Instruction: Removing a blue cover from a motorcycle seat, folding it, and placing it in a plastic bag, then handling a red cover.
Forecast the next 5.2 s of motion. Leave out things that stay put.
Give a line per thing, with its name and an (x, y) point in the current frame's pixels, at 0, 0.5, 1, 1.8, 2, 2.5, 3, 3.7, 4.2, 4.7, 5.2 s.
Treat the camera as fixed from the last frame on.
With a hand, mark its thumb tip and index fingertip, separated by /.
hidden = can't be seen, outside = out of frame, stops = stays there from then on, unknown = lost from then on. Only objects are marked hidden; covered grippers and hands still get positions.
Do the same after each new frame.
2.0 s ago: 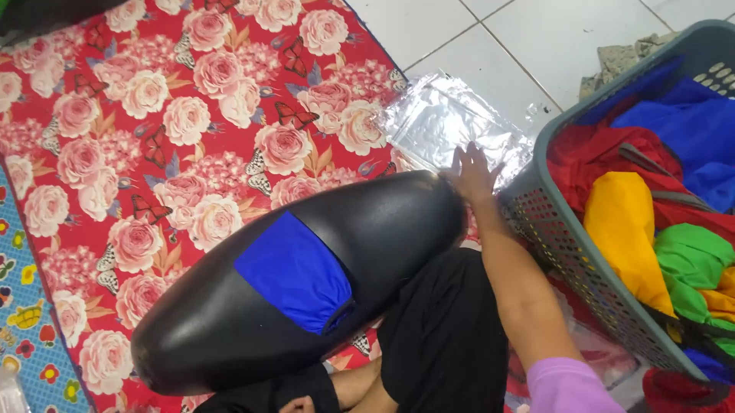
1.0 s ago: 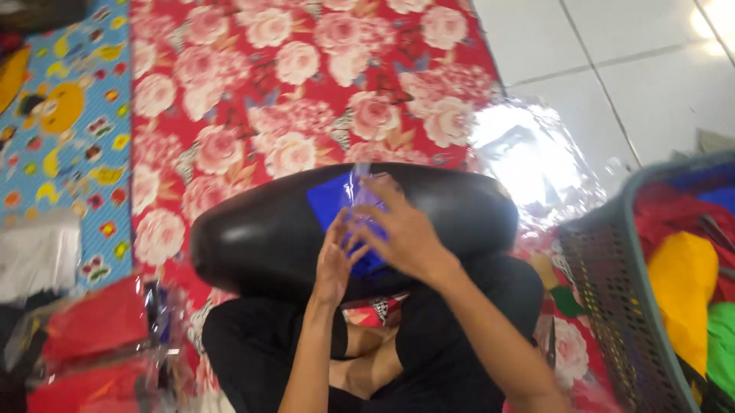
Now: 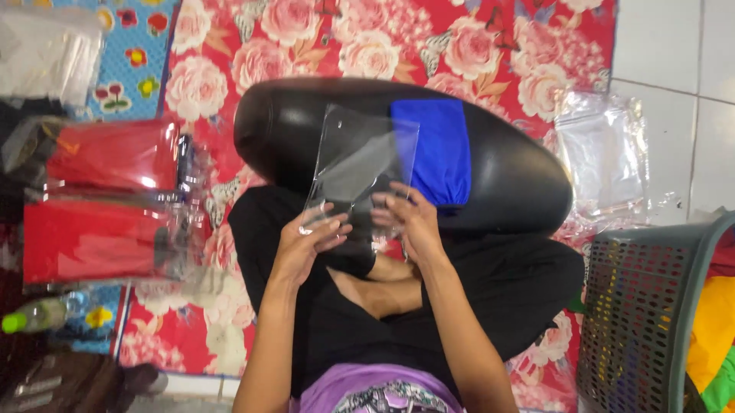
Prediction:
clear plastic bag: (363, 172) (351, 168) (351, 166) (343, 182) (335, 166) (341, 142) (343, 131) (346, 140) (346, 133) stops
left hand: (339, 223)/(332, 206) (336, 216)/(326, 201) (331, 212)/(326, 203) (269, 184)/(319, 171) (295, 144)/(300, 134) (311, 85)/(303, 60) (340, 87)/(343, 82) (348, 88)/(345, 84) (358, 119)/(352, 133) (441, 191)/(423, 201) (450, 191)/(434, 192)
right hand: (388, 201)/(395, 183) (365, 216)/(371, 204) (370, 208)/(376, 219) (376, 219)/(394, 192) (393, 215)/(412, 191) (374, 179)/(375, 177) (376, 182)/(376, 180) (381, 182)/(385, 182) (454, 216)/(470, 215) (458, 198)/(468, 197) (471, 205)/(478, 213)

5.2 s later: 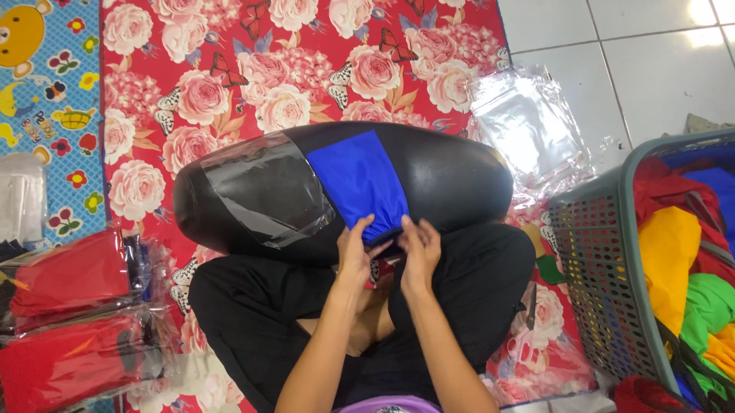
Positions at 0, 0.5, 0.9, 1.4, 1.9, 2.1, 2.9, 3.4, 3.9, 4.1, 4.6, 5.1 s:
folded blue seat cover: (359, 185) (387, 212) (385, 255) (401, 259) (379, 269) (370, 274) (345, 269) (351, 259) (352, 268) (344, 265) (351, 254) (351, 255)
left hand: (375, 212)/(367, 216) (334, 211)/(354, 222) (354, 264)/(350, 254) (307, 255)/(290, 234) (293, 240)/(290, 234) (288, 235)/(287, 235) (282, 223)/(282, 226) (304, 221)/(305, 216) (307, 209)/(304, 216) (303, 207)/(303, 213) (302, 220)/(305, 212) (280, 233)/(284, 223)
right hand: (399, 219)/(416, 220) (409, 233)/(425, 218) (426, 266)/(426, 246) (436, 286)/(433, 275) (414, 296)/(417, 289) (404, 300)/(408, 292) (382, 288)/(379, 280) (385, 282)/(384, 273) (388, 288)/(387, 278) (380, 284)/(379, 274) (383, 278)/(384, 268) (384, 277)/(385, 269)

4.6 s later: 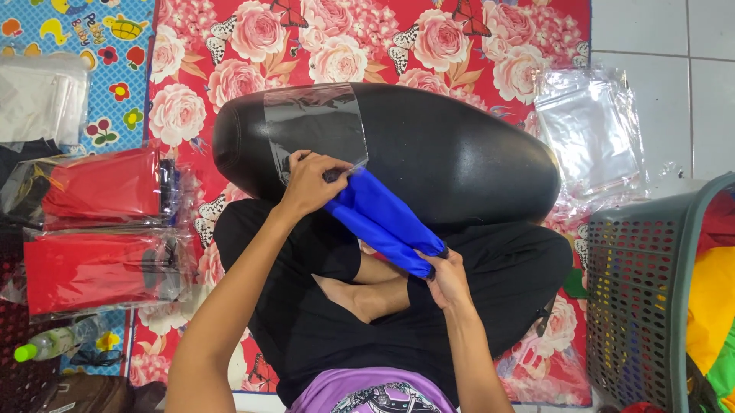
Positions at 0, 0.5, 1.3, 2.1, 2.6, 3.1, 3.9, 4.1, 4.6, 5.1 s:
folded blue seat cover: (385, 221) (384, 222) (392, 226) (387, 230) (393, 211) (394, 208) (391, 209) (388, 208) (391, 200) (388, 201)
clear plastic bag: (316, 133) (315, 136) (327, 131) (328, 132) (329, 133) (328, 132) (326, 135) (331, 135) (320, 134) (317, 141)
left hand: (346, 176)/(350, 168) (318, 185)/(325, 175) (342, 167)/(351, 163) (348, 177)/(363, 162) (345, 174)/(371, 162) (343, 173)/(357, 155) (357, 187)/(355, 182) (357, 190)/(352, 185) (336, 189)/(333, 174) (335, 203)/(330, 207)
right hand: (414, 251)/(415, 241) (414, 251)/(416, 243) (424, 255)/(425, 248) (422, 259)/(423, 250) (422, 241)/(424, 234) (422, 239)/(425, 230) (418, 234)/(420, 226) stops

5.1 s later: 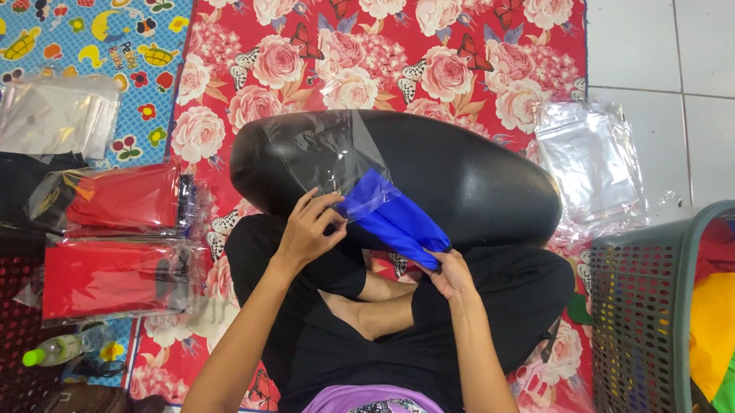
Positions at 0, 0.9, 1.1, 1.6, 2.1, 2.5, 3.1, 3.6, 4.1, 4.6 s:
folded blue seat cover: (394, 219) (392, 220) (393, 219) (391, 221) (388, 211) (381, 213) (382, 213) (376, 208) (396, 202) (395, 202)
clear plastic bag: (330, 159) (337, 156) (337, 158) (334, 157) (329, 157) (325, 159) (323, 159) (338, 167) (382, 185) (379, 180)
left hand: (344, 218)/(338, 222) (331, 208)/(321, 204) (329, 200)/(313, 202) (331, 206)/(315, 204) (338, 208)/(322, 209) (336, 210)/(319, 210) (347, 202)/(349, 187) (380, 216)/(386, 205) (409, 231)/(415, 218) (407, 236)/(412, 225)
right hand: (420, 249)/(424, 243) (418, 250)/(425, 244) (420, 250)/(427, 244) (418, 253)/(423, 245) (415, 246)/(417, 238) (406, 246)/(408, 240) (403, 247)/(406, 244) (395, 241)/(403, 232) (408, 233)/(414, 222) (410, 236)/(415, 230)

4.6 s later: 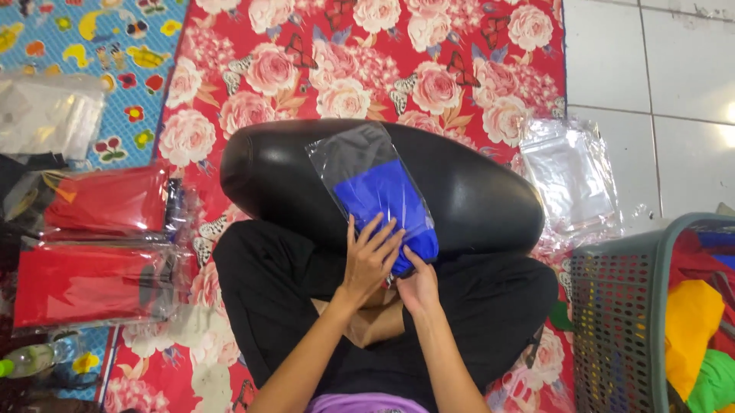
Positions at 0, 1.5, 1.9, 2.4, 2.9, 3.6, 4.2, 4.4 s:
folded blue seat cover: (389, 212) (369, 175) (385, 161) (377, 181) stops
clear plastic bag: (374, 190) (370, 179) (387, 167) (379, 187) stops
left hand: (401, 246)/(407, 235) (407, 245)/(413, 233) (420, 253)/(428, 241) (400, 262)/(406, 251) (395, 237)/(404, 225) (426, 228)/(434, 207) (413, 232)/(429, 214) (411, 218)/(430, 202)
right hand: (404, 246)/(408, 240) (405, 199)/(395, 208) (412, 207)/(401, 214) (401, 216)/(391, 223) (410, 217)/(398, 235) (424, 263)/(415, 278) (384, 205)/(383, 187) (355, 202)/(358, 166)

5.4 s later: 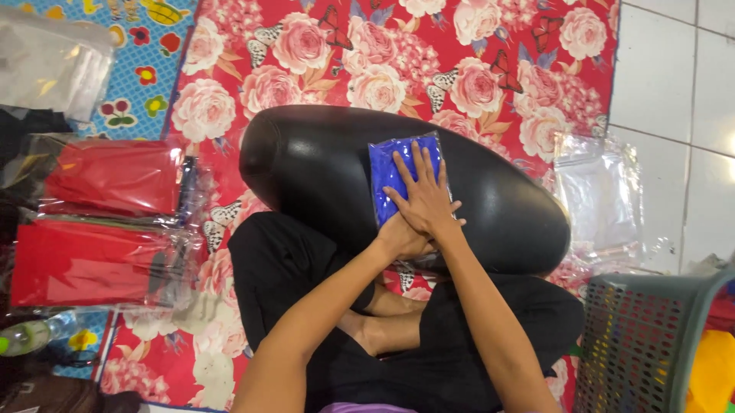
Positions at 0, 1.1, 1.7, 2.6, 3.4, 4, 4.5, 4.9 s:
folded blue seat cover: (410, 189) (410, 199) (409, 198) (413, 196) (408, 205) (415, 197) (416, 192) (286, 129)
clear plastic bag: (411, 196) (412, 205) (410, 205) (414, 203) (410, 211) (418, 203) (419, 198) (291, 135)
left hand: (397, 244)/(406, 233) (451, 247)/(451, 219) (412, 256)/(392, 227) (381, 241)/(376, 232) (415, 239)/(394, 267) (426, 230)/(425, 220) (429, 229)/(424, 216) (298, 163)/(303, 147)
right hand: (384, 189)/(393, 153) (474, 238)/(482, 226) (439, 257)/(456, 226) (467, 259)/(480, 237) (499, 261)/(507, 246) (501, 260)/(507, 246) (497, 257)/(502, 247) (460, 223)/(465, 212)

